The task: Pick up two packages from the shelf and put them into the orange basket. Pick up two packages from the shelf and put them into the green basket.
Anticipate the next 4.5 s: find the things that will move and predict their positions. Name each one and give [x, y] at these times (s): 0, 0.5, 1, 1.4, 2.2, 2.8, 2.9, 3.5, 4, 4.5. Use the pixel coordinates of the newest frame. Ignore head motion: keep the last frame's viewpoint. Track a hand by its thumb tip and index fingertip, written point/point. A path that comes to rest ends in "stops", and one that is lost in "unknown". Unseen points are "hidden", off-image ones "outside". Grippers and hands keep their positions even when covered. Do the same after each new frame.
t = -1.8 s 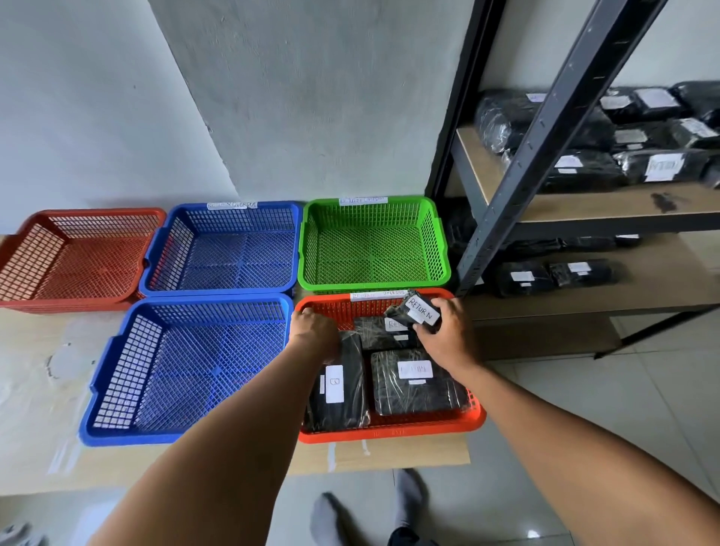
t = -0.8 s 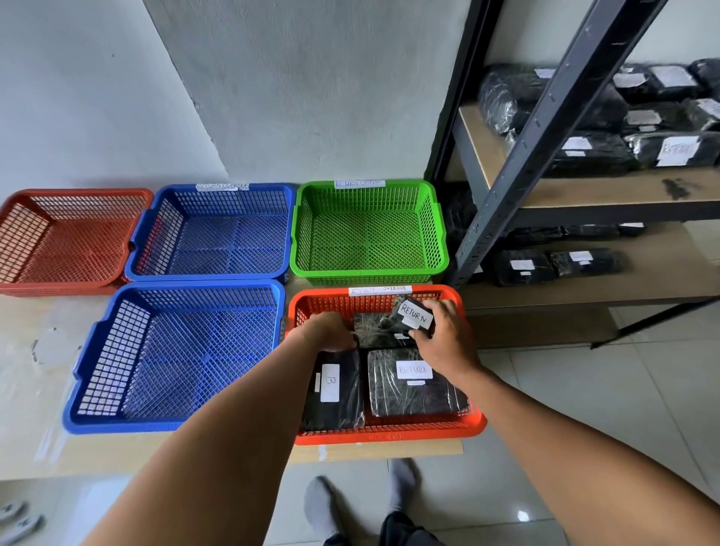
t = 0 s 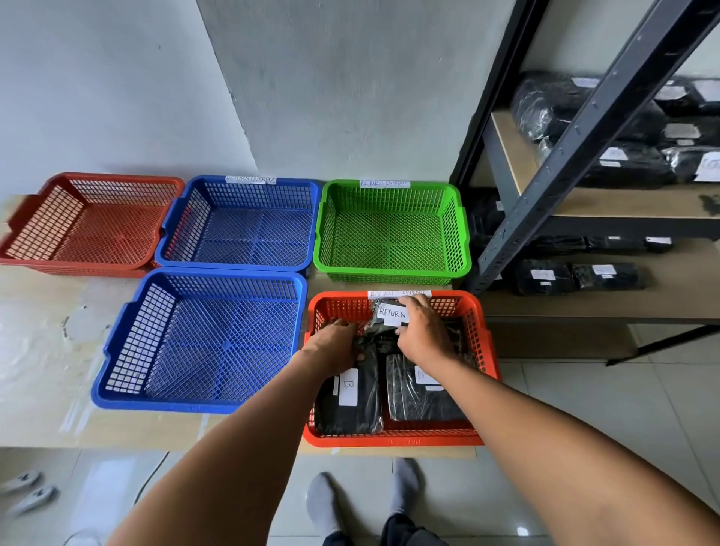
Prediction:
tiny black package with RETURN label: [390, 315] [363, 319] [335, 318] [337, 319] [343, 321] stops
left hand: [362, 354]/[357, 333] [352, 364]/[332, 323] [322, 349]/[313, 328] [324, 338]/[317, 333] [331, 350]/[322, 311] [329, 417]/[319, 315] [329, 417]/[316, 314] [341, 385]/[321, 311] [387, 318]/[379, 280] [678, 335]/[640, 307]
right hand: [405, 332]/[402, 300] [376, 333]/[373, 301] [366, 329]/[349, 296] [364, 334]/[349, 301] [353, 353]/[363, 306] [357, 422]/[365, 335] [357, 422]/[365, 335] [350, 379]/[378, 323] [458, 345]/[472, 312] outside

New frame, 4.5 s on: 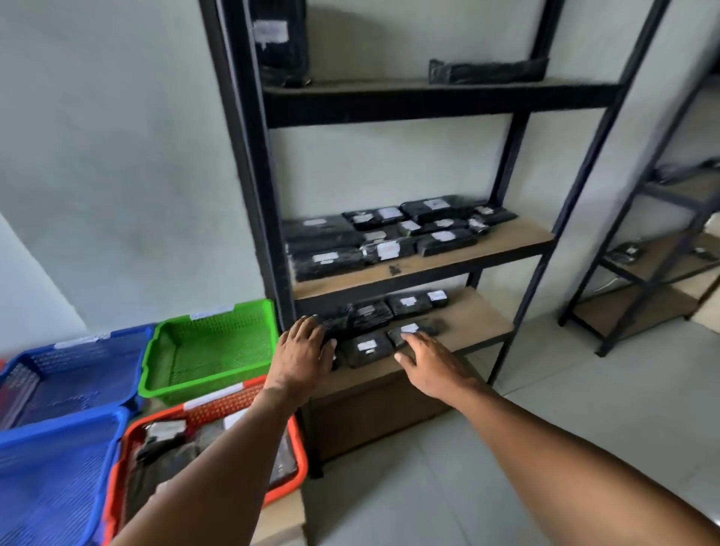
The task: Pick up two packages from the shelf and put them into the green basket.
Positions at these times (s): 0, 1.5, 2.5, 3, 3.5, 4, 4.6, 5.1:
long flat black package with RETURN label: [478, 73] [478, 73] [465, 59] [445, 61] [405, 64] [405, 64] [402, 63] [400, 55]
rounded black wrapped container labeled A: hidden [454, 77] [454, 77] [454, 77] [448, 79] [451, 69] [453, 63] [457, 42]
left hand: [331, 345]/[323, 337] [454, 29]/[431, 47] [437, 60]/[426, 55] [409, 60]/[410, 56] [373, 62]/[369, 60] [372, 61]/[369, 60] [369, 61]/[368, 64] [363, 51]/[361, 51]
right hand: [399, 353]/[405, 334] [523, 25]/[523, 46] [496, 58]/[503, 63] [505, 35]/[501, 59] [493, 47]/[505, 62] [485, 66]/[491, 61] [490, 69]/[492, 65] [485, 54]/[488, 51]

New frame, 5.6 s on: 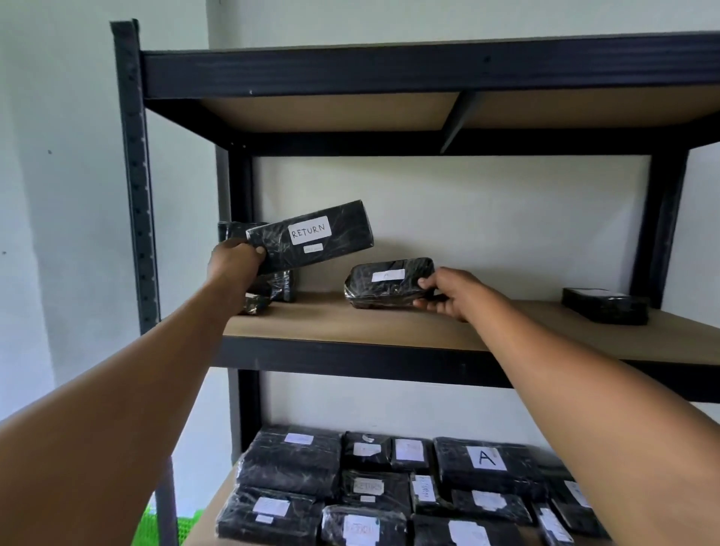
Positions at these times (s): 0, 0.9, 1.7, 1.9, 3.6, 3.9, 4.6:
long flat black package with RETURN label: [309, 236] [339, 231] [476, 288] [473, 296] hidden [476, 295] [478, 295]
rounded black wrapped container labeled A: [389, 283] [323, 302] stops
small black box with red RETURN label: [604, 305] [604, 305] [604, 305] [604, 305] [605, 315] [603, 315] [593, 293]
left hand: [258, 252]/[263, 248] [289, 243]/[291, 237] [423, 285]/[427, 287] [417, 280]/[416, 283] unknown
right hand: [416, 290]/[417, 286] [414, 288]/[419, 294] [639, 284]/[662, 304] [630, 280]/[654, 304] [590, 302]/[607, 302] [565, 310]/[599, 301] [606, 290]/[603, 289]

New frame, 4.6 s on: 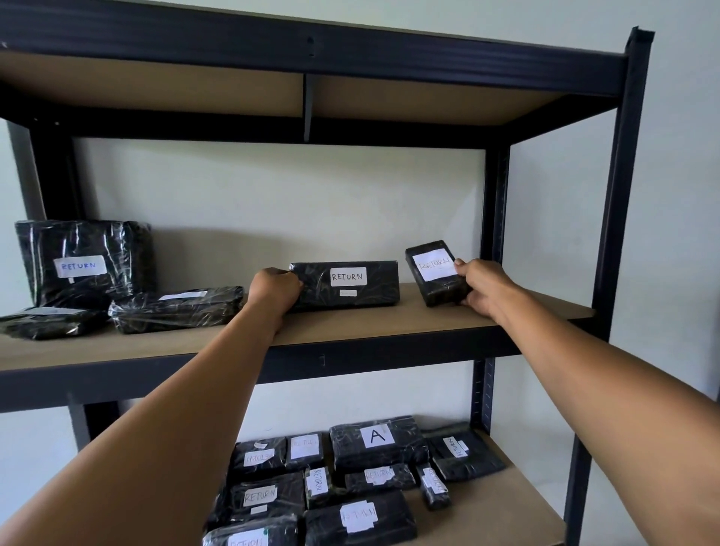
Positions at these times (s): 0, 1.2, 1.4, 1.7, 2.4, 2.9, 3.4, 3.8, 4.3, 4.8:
long flat black package with RETURN label: [344, 284] [347, 285] [347, 286] [347, 286] [341, 261] [317, 264] outside hidden outside outside
small black box with red RETURN label: [435, 272] [434, 270] [433, 271] [433, 271] [438, 258] [449, 262] outside outside outside outside
left hand: [296, 279]/[294, 279] [296, 284]/[299, 280] [295, 284]/[298, 280] [295, 285]/[296, 285] [282, 267]/[290, 259] [245, 281]/[254, 267] outside unknown
right hand: [452, 268]/[450, 268] [445, 256]/[440, 248] [445, 257]/[439, 248] [446, 256]/[439, 247] [457, 246]/[451, 241] [479, 244]/[467, 243] [206, 449]/[199, 454] outside outside outside

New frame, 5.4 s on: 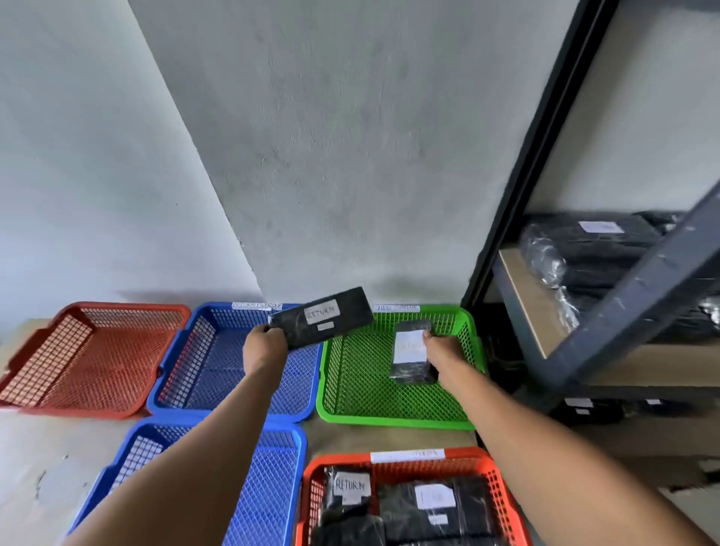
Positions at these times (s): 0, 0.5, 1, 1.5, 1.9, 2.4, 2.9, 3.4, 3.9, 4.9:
long flat black package with RETURN label: [321, 317] [310, 325] [330, 324] [393, 368] [384, 398] stops
small black box with red RETURN label: [413, 351] [357, 352] stops
left hand: [275, 342]/[283, 341] [268, 336]/[274, 335] [287, 333]/[292, 330] [349, 364]/[345, 370] [334, 387]/[336, 384] [332, 394]/[333, 393] [342, 398]/[340, 402] [348, 462]/[348, 453] [361, 444]/[359, 430] [719, 364]/[688, 332]
right hand: [423, 334]/[420, 346] [365, 333]/[364, 345] [393, 318]/[384, 332] [421, 357]/[424, 361] [418, 389]/[423, 390] [414, 386]/[425, 378] [425, 389]/[428, 375] [479, 472]/[481, 441] [509, 463]/[515, 445] outside

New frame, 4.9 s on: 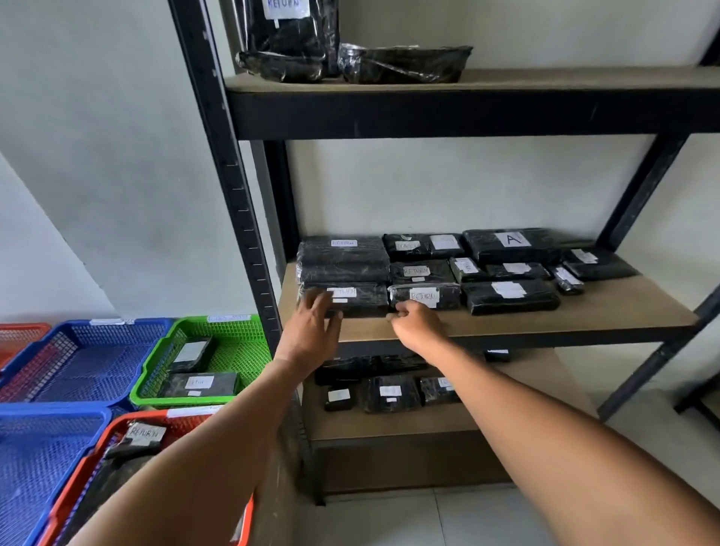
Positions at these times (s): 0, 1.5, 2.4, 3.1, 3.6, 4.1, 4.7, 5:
shiny oblong black package with RETURN label: [343, 298] [348, 274] [335, 305] [336, 321] [337, 311] [336, 305] [333, 291] [333, 278]
large thick black package with blue RETURN label: [343, 258] [343, 258] [343, 258] [339, 252] [342, 227] [342, 246] stops
left hand: [338, 314]/[330, 298] [307, 282]/[308, 273] [281, 269]/[295, 271] [302, 273]/[309, 267] [302, 253]/[307, 241] [278, 254]/[297, 270] stops
right hand: [387, 314]/[396, 306] [393, 287]/[400, 285] [383, 244]/[386, 256] [372, 262]/[391, 250] [376, 251]/[388, 234] [372, 248]/[394, 246] [373, 253]/[389, 254] [393, 253]/[394, 257]

